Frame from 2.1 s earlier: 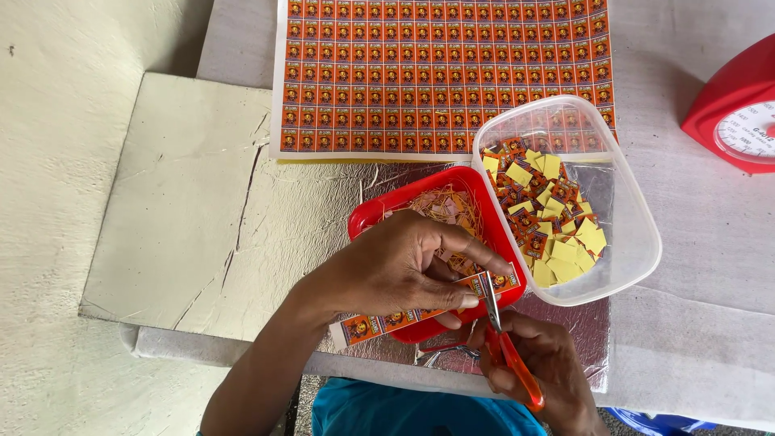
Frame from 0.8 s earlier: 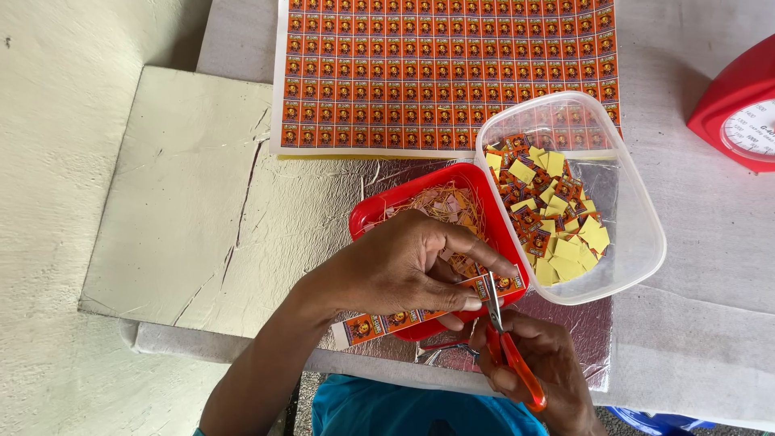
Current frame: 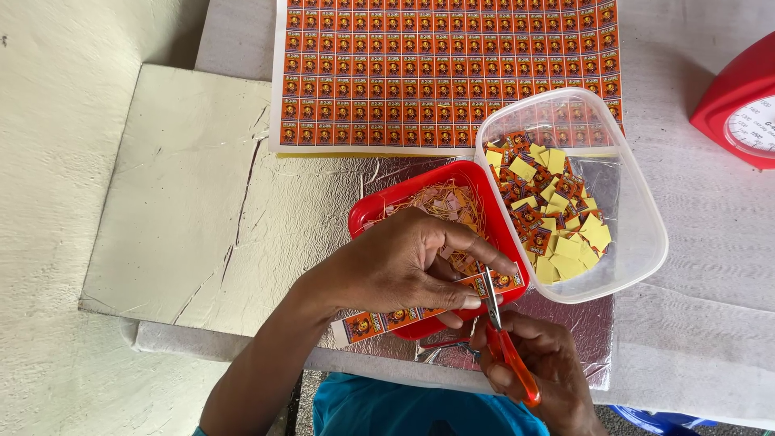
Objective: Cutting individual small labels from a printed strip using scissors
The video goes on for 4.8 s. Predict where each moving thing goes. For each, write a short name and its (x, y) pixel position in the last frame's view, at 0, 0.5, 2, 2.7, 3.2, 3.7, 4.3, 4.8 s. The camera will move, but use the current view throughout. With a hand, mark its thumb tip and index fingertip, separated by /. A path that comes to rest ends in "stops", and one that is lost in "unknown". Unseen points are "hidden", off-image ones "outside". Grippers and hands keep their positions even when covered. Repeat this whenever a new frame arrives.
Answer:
orange-handled scissors: (501, 337) (499, 336) (519, 343) (521, 337) (524, 338) (517, 336) stops
printed label strip: (424, 309) (422, 309) hidden hidden (416, 245) stops
small orange label: hidden hidden (488, 198) (481, 249) (500, 274) (499, 282) stops
left hand: (478, 307)/(517, 269) (477, 307)/(514, 269) (477, 253)/(503, 195) (477, 258)/(472, 231) (495, 278)/(490, 268) (498, 292)/(487, 277) stops
right hand: (487, 369)/(474, 349) (486, 367)/(474, 348) (505, 377)/(493, 357) (506, 368)/(492, 349) (514, 377)/(484, 331) (500, 371)/(503, 332) (502, 371)/(492, 342) (503, 370)/(494, 343)

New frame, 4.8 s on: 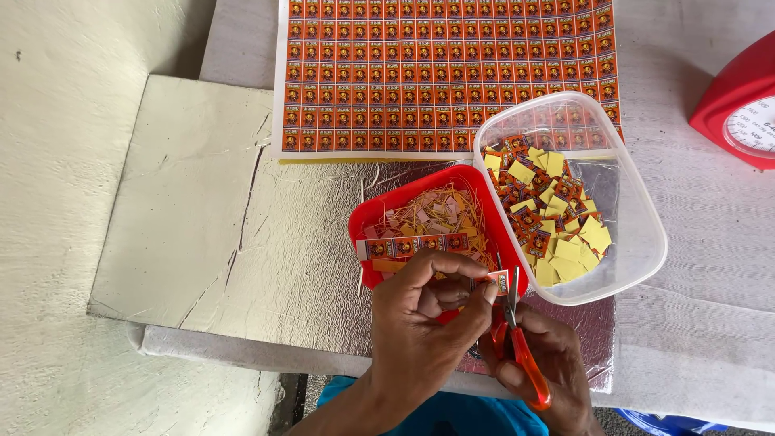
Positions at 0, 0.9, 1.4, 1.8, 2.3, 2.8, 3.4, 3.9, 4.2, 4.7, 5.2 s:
orange-handled scissors: (515, 333) (512, 333) (511, 332) (509, 331) (508, 332) (502, 331) (495, 331) (503, 328) stops
small orange label: (496, 282) (494, 281) (493, 282) (493, 281) (491, 282) (485, 281) (473, 281) (466, 270) (457, 259) (472, 266) (483, 274)
left hand: (494, 288)/(484, 276) (491, 289)/(481, 277) (491, 288)/(481, 276) (489, 288)/(479, 276) (489, 288)/(478, 278) (483, 288)/(472, 279) (472, 286)/(463, 276) (463, 272)/(460, 249) (464, 273)/(460, 245) (480, 277)/(475, 239) (490, 287)/(486, 259)
right hand: (499, 368)/(491, 343) (496, 367)/(488, 334) (495, 366)/(486, 330) (496, 366)/(481, 334) (494, 365)/(478, 337) (489, 365)/(474, 342) (481, 362)/(465, 347) (491, 359)/(475, 345) (491, 359)/(473, 344) (500, 370)/(468, 338) (495, 370)/(475, 337)

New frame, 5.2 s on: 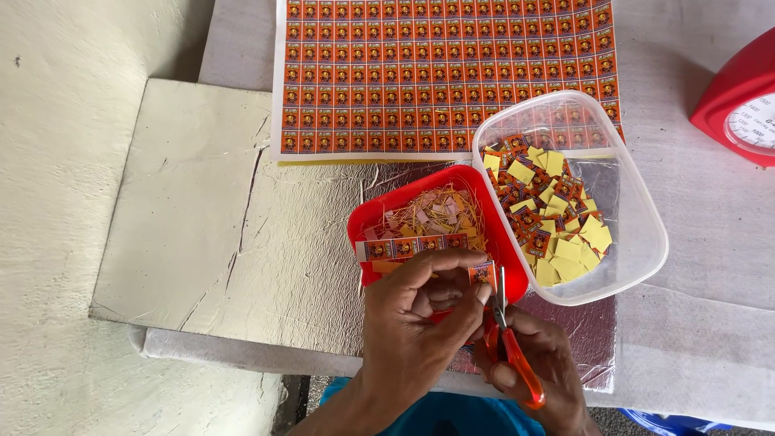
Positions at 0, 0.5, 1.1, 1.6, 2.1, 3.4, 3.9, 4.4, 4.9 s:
left hand: (489, 290)/(485, 262) (489, 291)/(486, 263) (488, 292)/(486, 267) (488, 292)/(486, 267) (486, 295)/(483, 267) (485, 292)/(482, 267) (486, 294)/(482, 266) (485, 291)/(481, 261) (476, 280)/(465, 256)

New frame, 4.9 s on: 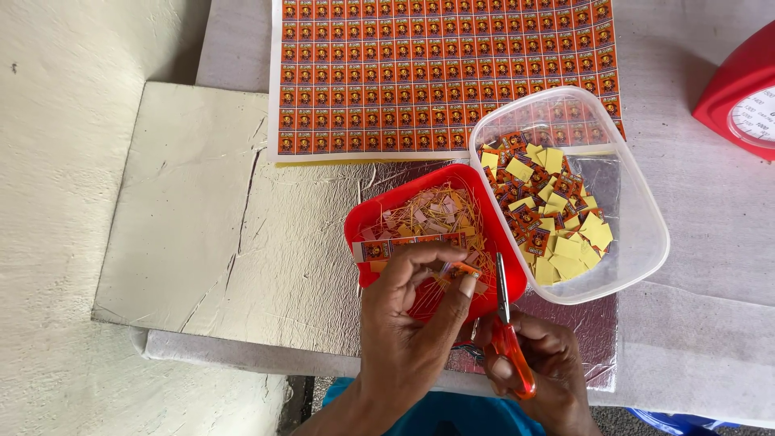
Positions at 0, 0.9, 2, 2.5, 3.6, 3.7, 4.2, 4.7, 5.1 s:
left hand: (470, 280)/(460, 256) (470, 282)/(468, 258) (484, 287)/(482, 264) (485, 290)/(479, 260) (484, 292)/(478, 261) (484, 292)/(478, 261) (483, 292)/(476, 261) (477, 287)/(471, 259) (468, 267)/(467, 232)

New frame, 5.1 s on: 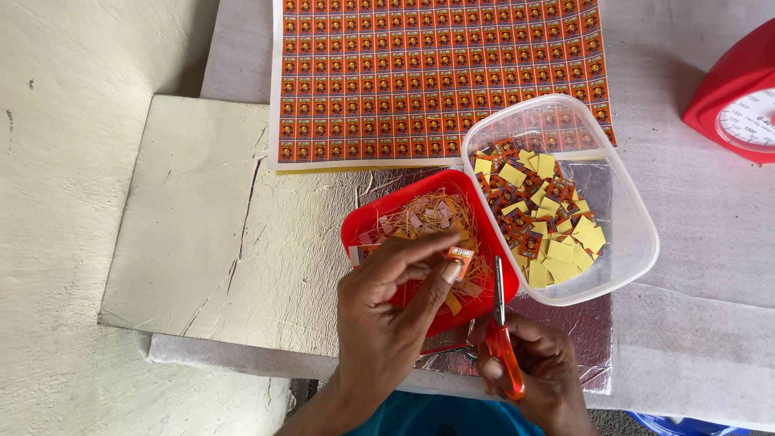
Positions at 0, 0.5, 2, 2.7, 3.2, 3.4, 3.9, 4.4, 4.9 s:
orange-handled scissors: (501, 332) (543, 340) (541, 341) (527, 336) (510, 353) (501, 343) (493, 336) stops
printed label strip: (402, 251) (402, 251) hidden (435, 255) (461, 253) (439, 273) (424, 296) (422, 305) (422, 306)
left hand: (457, 269)/(455, 235) (547, 233)/(559, 236) (419, 266)/(443, 235) (436, 259)/(458, 223) (471, 266)/(503, 242) (466, 274)/(505, 248) (463, 303)/(498, 268) (466, 310)/(502, 273) (467, 313)/(505, 277)
right hand: (483, 364)/(470, 341) (503, 357)/(521, 334) (501, 365)/(505, 327) (499, 366)/(494, 328) (513, 400)/(523, 345) (499, 382)/(500, 342) (487, 371)/(466, 332) (485, 374)/(463, 339) (488, 373)/(461, 331)

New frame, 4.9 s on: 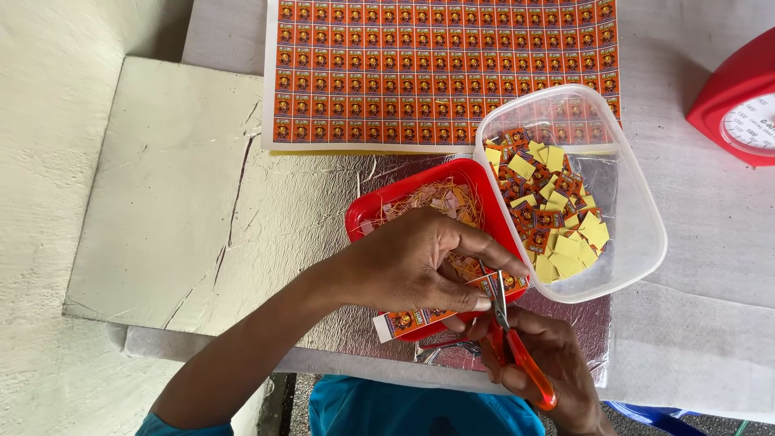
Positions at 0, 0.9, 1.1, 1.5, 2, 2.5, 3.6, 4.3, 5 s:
printed label strip: (446, 305) (447, 307) (447, 307) (447, 306) (447, 306) (446, 303) (426, 295) hidden hidden
small orange label: hidden hidden hidden hidden hidden hidden (500, 264) (484, 238) (479, 272)
left hand: (487, 312)/(530, 274) (486, 313)/(531, 275) (487, 314)/(529, 274) (487, 313)/(528, 273) (486, 310)/(528, 273) (486, 311)/(526, 273) (478, 296)/(517, 256) (478, 247)/(501, 216) (485, 280)/(487, 259)
right hand: (505, 373)/(470, 327) (504, 372)/(477, 338) (502, 370)/(477, 339) (499, 370)/(479, 341) (497, 371)/(476, 339) (494, 367)/(475, 335) (487, 362)/(474, 343) (500, 367)/(489, 343) (500, 359)/(484, 333)

